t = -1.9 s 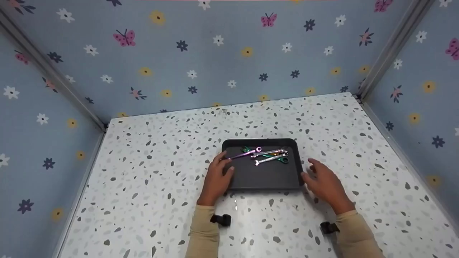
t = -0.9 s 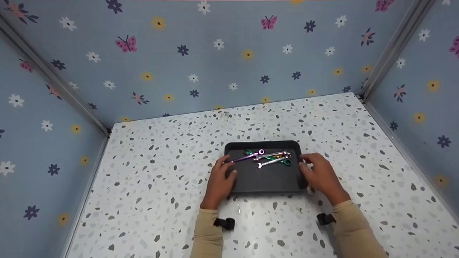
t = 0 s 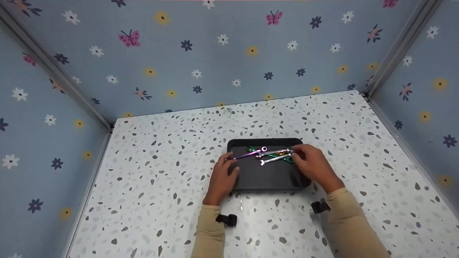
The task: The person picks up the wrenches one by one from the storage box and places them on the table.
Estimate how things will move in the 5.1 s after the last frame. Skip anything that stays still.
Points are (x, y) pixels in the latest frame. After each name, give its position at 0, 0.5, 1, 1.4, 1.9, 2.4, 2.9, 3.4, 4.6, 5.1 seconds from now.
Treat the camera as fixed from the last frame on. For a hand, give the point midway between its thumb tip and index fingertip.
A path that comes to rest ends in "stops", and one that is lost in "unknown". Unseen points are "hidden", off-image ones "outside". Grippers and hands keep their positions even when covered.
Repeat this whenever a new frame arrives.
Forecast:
right hand: (287, 149) (281, 149) (276, 150) (274, 151) (272, 149) (274, 151) (276, 153) (276, 155) (272, 153) (266, 154)

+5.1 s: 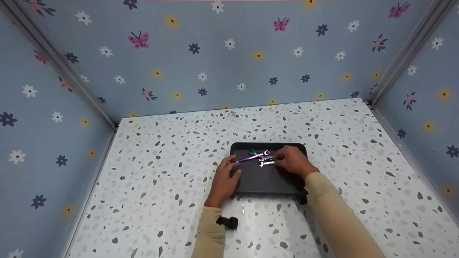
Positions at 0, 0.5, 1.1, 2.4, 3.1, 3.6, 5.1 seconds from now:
silver wrench: (275, 163) (274, 162) (276, 163) (275, 163) (276, 162) (277, 160) (286, 155)
right hand: (269, 158) (269, 158) (272, 160) (273, 163) (271, 160) (273, 160) (278, 150)

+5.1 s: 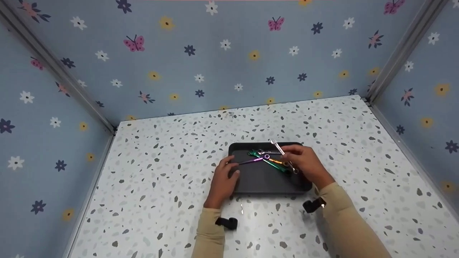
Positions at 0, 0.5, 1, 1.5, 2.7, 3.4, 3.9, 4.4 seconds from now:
silver wrench: (284, 155) (290, 155) (300, 152) (306, 153) (315, 160) (317, 162) (317, 164) (315, 167)
right hand: (276, 150) (282, 147) (292, 145) (298, 145) (308, 152) (311, 154) (312, 156) (310, 158)

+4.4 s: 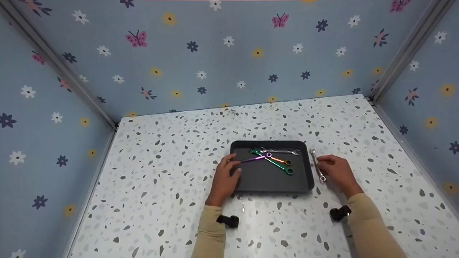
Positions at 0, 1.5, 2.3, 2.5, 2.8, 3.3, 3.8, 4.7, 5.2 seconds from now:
right hand: (312, 157) (310, 157) (313, 154) (312, 152) (310, 149) (305, 144) (301, 139) (290, 135) (286, 136)

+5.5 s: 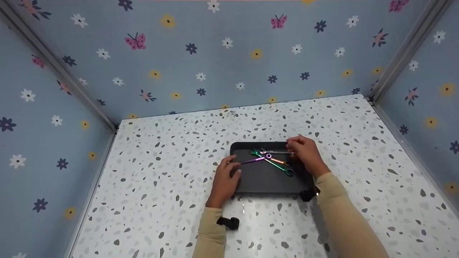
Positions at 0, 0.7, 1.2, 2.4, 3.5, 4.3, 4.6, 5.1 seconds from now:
right hand: (283, 138) (281, 140) (279, 142) (279, 142) (276, 146) (275, 150) stops

